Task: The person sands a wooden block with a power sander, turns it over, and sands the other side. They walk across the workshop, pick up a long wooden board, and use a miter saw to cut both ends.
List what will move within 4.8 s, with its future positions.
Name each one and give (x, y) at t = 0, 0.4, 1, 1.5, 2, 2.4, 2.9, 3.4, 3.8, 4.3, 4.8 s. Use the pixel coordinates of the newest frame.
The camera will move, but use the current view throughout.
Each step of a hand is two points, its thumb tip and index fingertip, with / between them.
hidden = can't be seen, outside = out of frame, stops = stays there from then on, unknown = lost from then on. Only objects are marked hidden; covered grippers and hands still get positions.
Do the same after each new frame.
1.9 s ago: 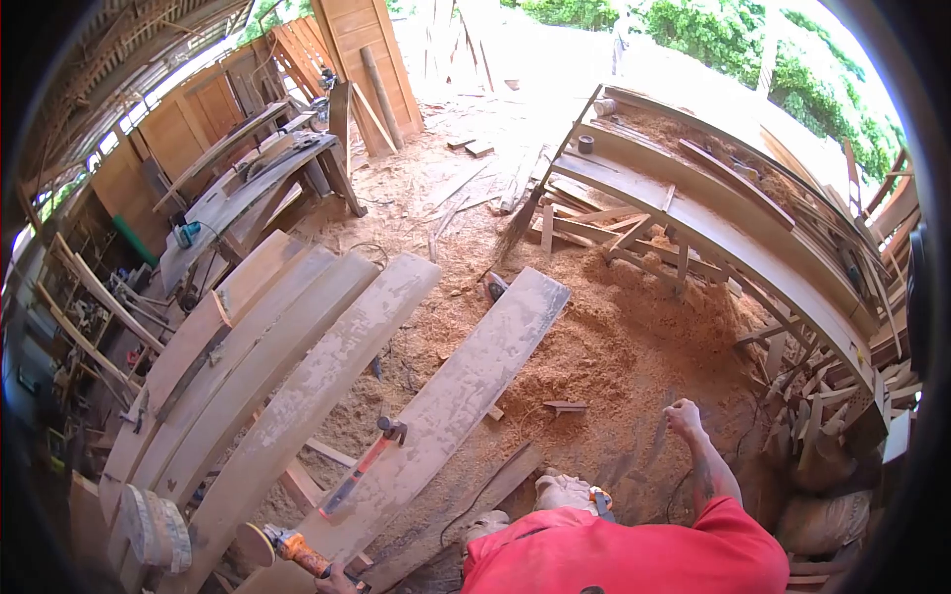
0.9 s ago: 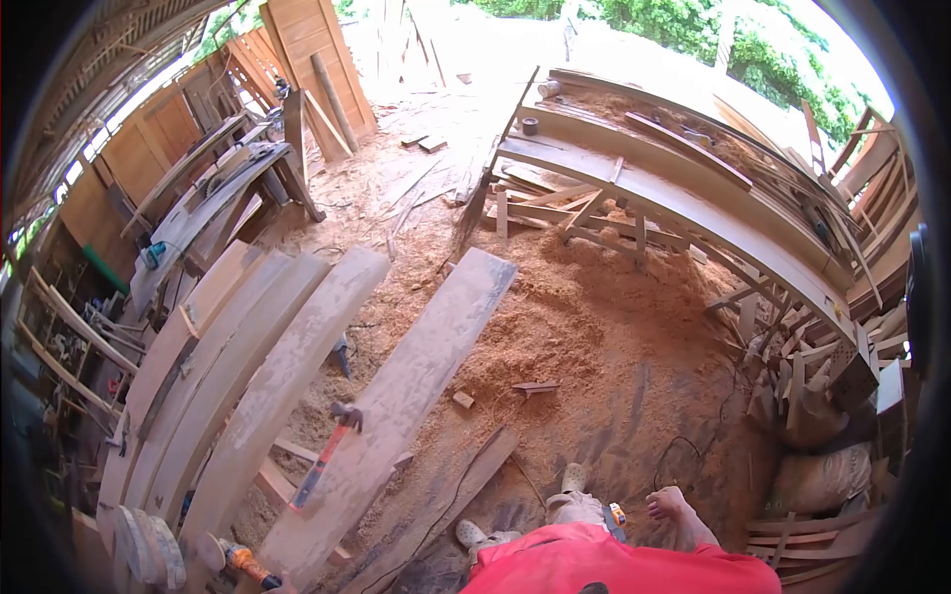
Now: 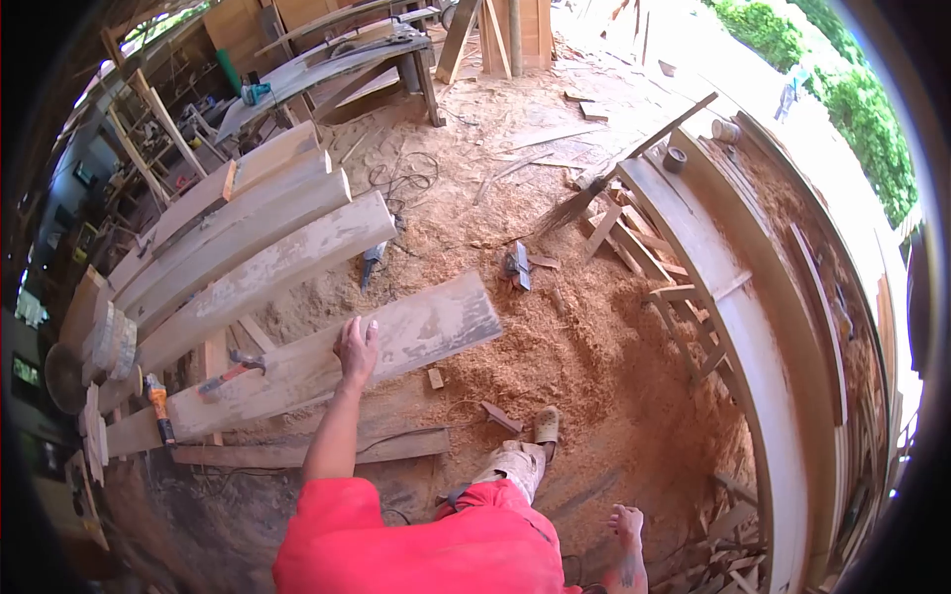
left hand: (373, 326)/(358, 317) (416, 286)/(412, 302) (424, 314)/(419, 327) (479, 266)/(478, 281) (353, 117)/(353, 123) (306, 153)/(304, 157) (311, 157)/(313, 163) (245, 149)/(245, 154) (212, 181)/(214, 187) (171, 197)/(173, 201) (148, 207)/(150, 210)
right hand: (615, 507)/(614, 511) (674, 454)/(674, 455) (578, 214)/(581, 219) (517, 136)/(521, 141) (493, 129)/(496, 134) (417, 103)/(421, 106) (354, 107)/(354, 108) (263, 124)/(262, 125) (226, 151)/(223, 151) (212, 148)/(213, 146) (173, 146)/(173, 141)

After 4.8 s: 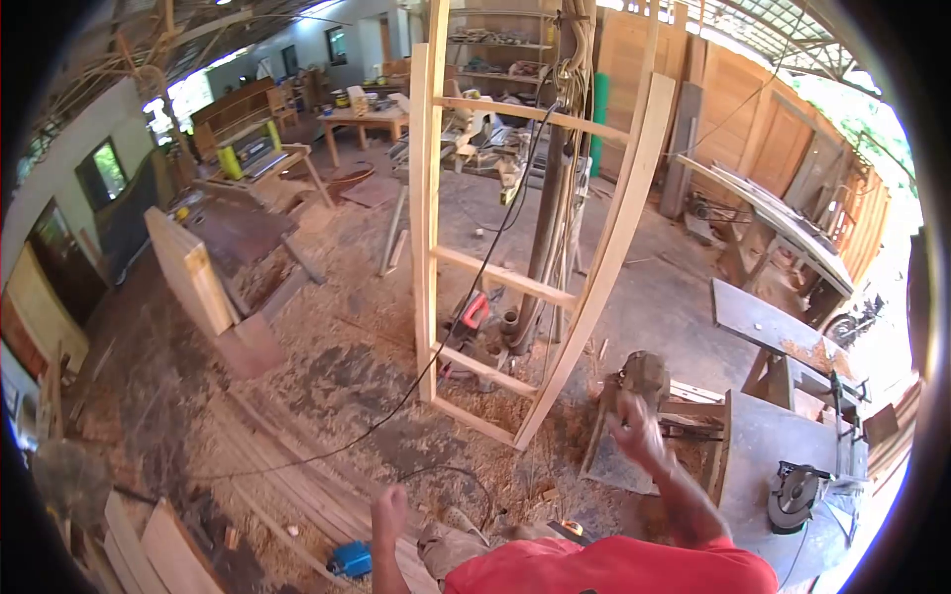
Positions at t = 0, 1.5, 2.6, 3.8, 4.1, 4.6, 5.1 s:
black power cord with plug: (446, 339) (522, 179) (447, 170) (443, 174) (446, 171) (436, 197) (425, 267)
left hand: (403, 492)/(401, 489) (546, 113)/(533, 124) (474, 80)/(474, 93) (482, 94)/(468, 117) (486, 94)/(472, 118) (465, 103)/(452, 89) (463, 181)/(463, 180)
right hand: (613, 418)/(623, 399) (569, 158)/(583, 157) (568, 142)/(568, 132) (585, 138)/(595, 134) (580, 135)/(590, 131) (567, 129)/(576, 125) (436, 254)/(439, 237)

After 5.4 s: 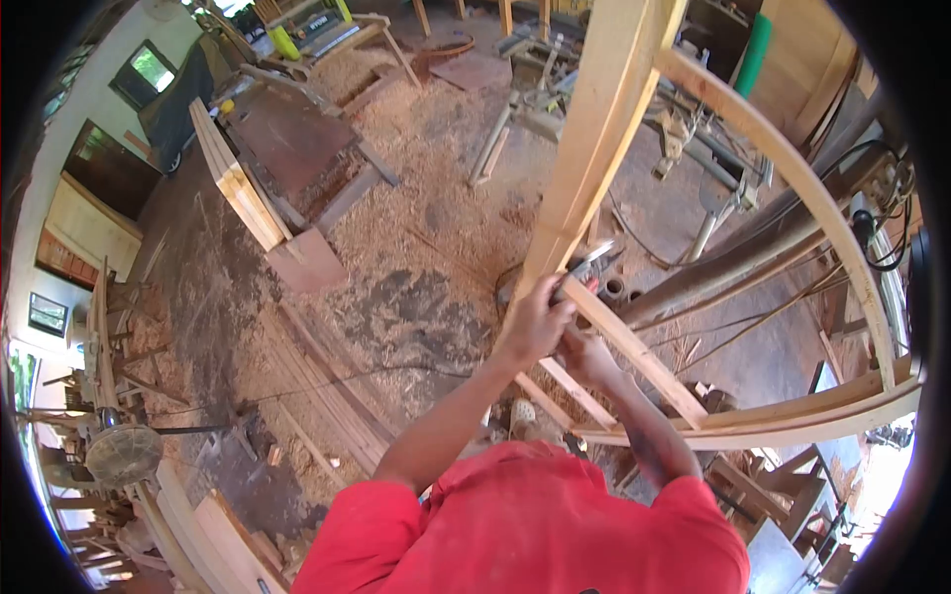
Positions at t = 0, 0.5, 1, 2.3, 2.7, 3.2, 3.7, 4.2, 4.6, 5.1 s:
black power cord with plug: (473, 371) (465, 372) (394, 359) hidden hidden hidden hidden hidden hidden hidden
left hand: (572, 302)/(563, 280) (413, 461)/(407, 462) (426, 511)/(422, 521) (461, 56)/(462, 58) (446, 42)/(444, 51) outside outside (664, 29)/(664, 34) (743, 52)/(741, 54) (821, 148)/(824, 152)
right hand: (560, 345)/(556, 338) (596, 387)/(604, 387) (567, 388)/(575, 386) (438, 82)/(449, 73) (427, 60)/(430, 62) (520, 9)/(529, 17) (588, 6)/(582, 5) (660, 25)/(670, 29) (667, 101)/(662, 109) (742, 125)/(738, 133)

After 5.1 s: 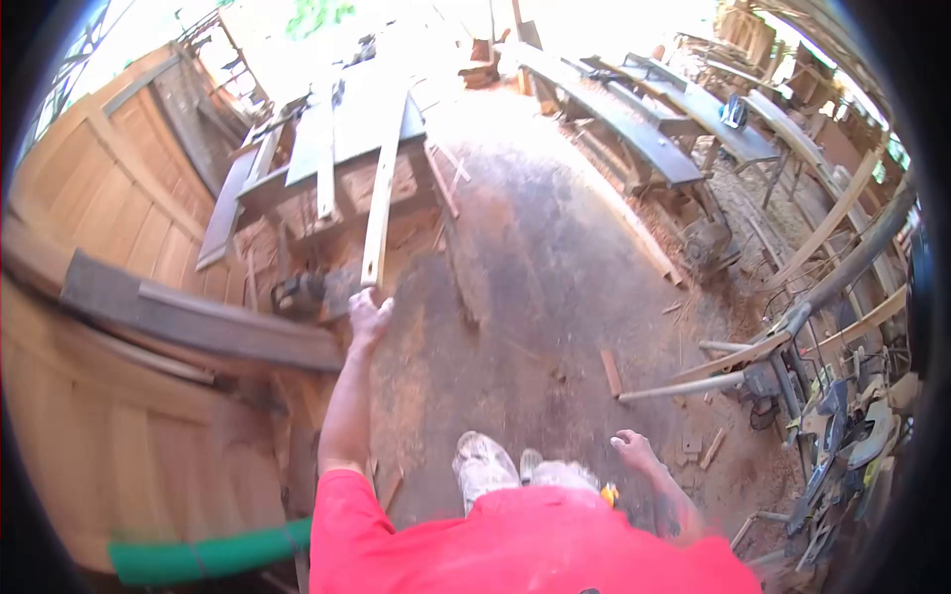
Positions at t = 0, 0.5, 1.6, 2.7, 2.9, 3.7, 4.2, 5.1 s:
long wooden board with mortise slots: (386, 175) (401, 184) (736, 385) (787, 333) (789, 330) (845, 339) (829, 334) (798, 265)
left hand: (389, 296)/(371, 289) (441, 319)/(428, 319) (647, 250)/(667, 259) (713, 187)/(720, 202) (703, 185)/(717, 198) (814, 332)/(821, 314) (823, 387)/(829, 370) (790, 262)/(778, 248)
right hand: (614, 443)/(620, 438) (437, 279)/(478, 266) (763, 513)/(791, 507) (823, 376)/(836, 370) (824, 378)/(836, 380) (821, 389)/(833, 386) unknown

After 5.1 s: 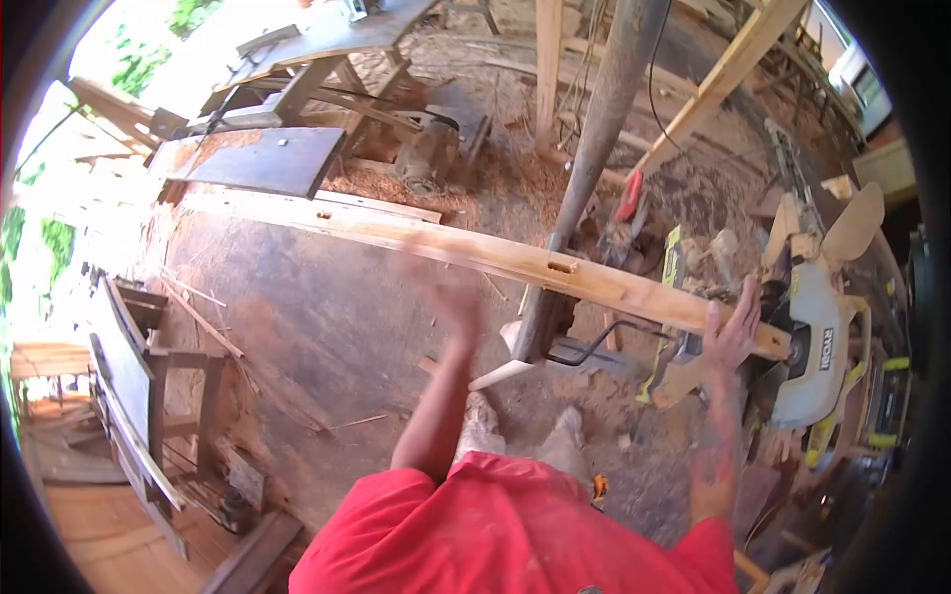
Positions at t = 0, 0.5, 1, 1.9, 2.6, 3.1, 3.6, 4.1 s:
long wooden board with mortise slots: (475, 251) (459, 264) (404, 353) (395, 423) (386, 436) (406, 416) (425, 311) (261, 212)
saw stand extension support arm: (538, 324) (538, 324) (538, 324) (538, 324) (559, 282) (548, 297) (557, 282) (564, 272)
left hand: (457, 256)/(426, 243) (365, 229)/(371, 235) (325, 317)/(342, 326) (305, 342)/(328, 350) (304, 356)/(328, 364) (309, 337)/(334, 346) (331, 308)/(354, 310) (249, 276)/(257, 267)
right hand: (713, 304)/(750, 279) (710, 320)/(743, 300) (572, 396)/(642, 373) (666, 383)/(679, 389) (541, 324)/(578, 311) (564, 216)/(594, 232) (529, 235)/(529, 245) (572, 244)/(564, 247)

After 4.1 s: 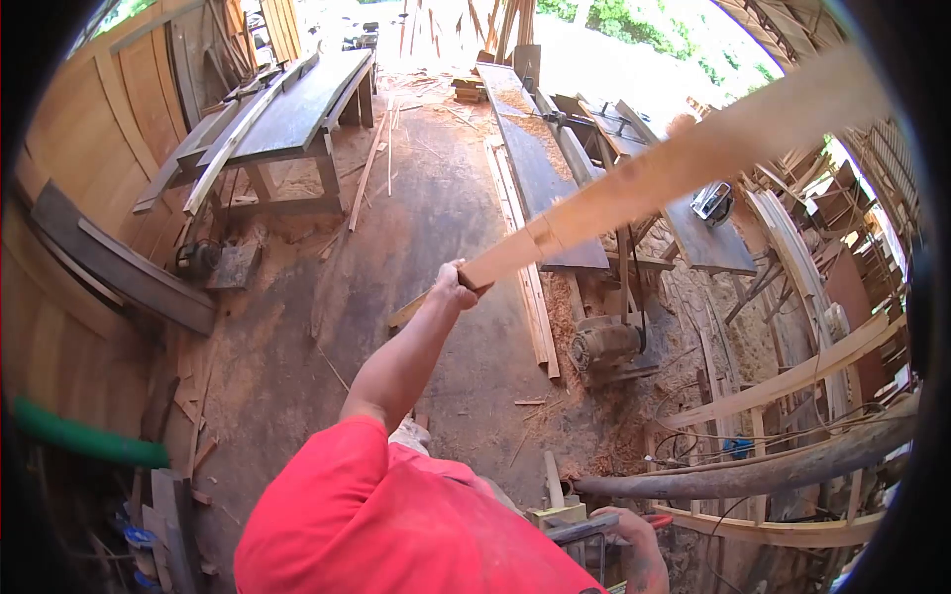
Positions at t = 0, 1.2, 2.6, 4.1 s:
long wooden board with mortise slots: (528, 247) (407, 147) (388, 151) (397, 143)
saw stand extension support arm: (576, 530) (541, 394) (566, 381) (533, 315)
left hand: (461, 258)/(472, 261) (397, 157)/(411, 163) (382, 157)/(406, 161) (402, 179)/(419, 187)
right hand: (603, 524)/(596, 518) (552, 375)/(565, 387) (536, 386)/(554, 387) (592, 532)/(592, 536)

